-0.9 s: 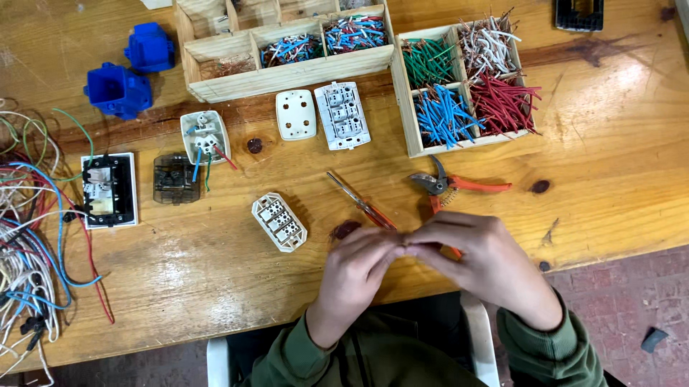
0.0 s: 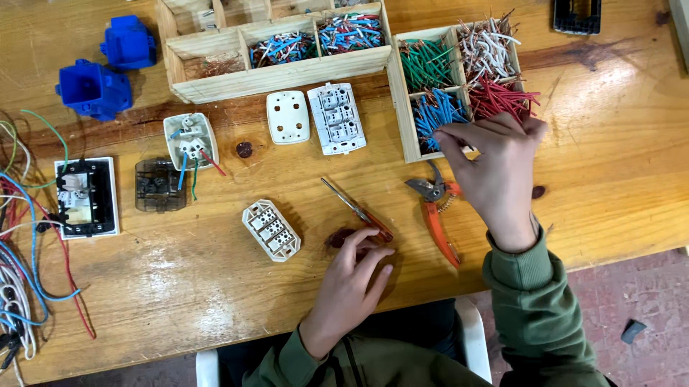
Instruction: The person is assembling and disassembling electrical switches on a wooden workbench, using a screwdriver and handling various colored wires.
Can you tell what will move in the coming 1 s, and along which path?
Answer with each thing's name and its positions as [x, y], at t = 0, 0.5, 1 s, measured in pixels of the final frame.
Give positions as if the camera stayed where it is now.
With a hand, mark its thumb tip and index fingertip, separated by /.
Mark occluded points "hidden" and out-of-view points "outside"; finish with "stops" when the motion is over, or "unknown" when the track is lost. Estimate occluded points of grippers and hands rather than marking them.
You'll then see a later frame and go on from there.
right hand: [436, 135]/[437, 138] [450, 125]/[458, 156] [440, 131]/[444, 153]

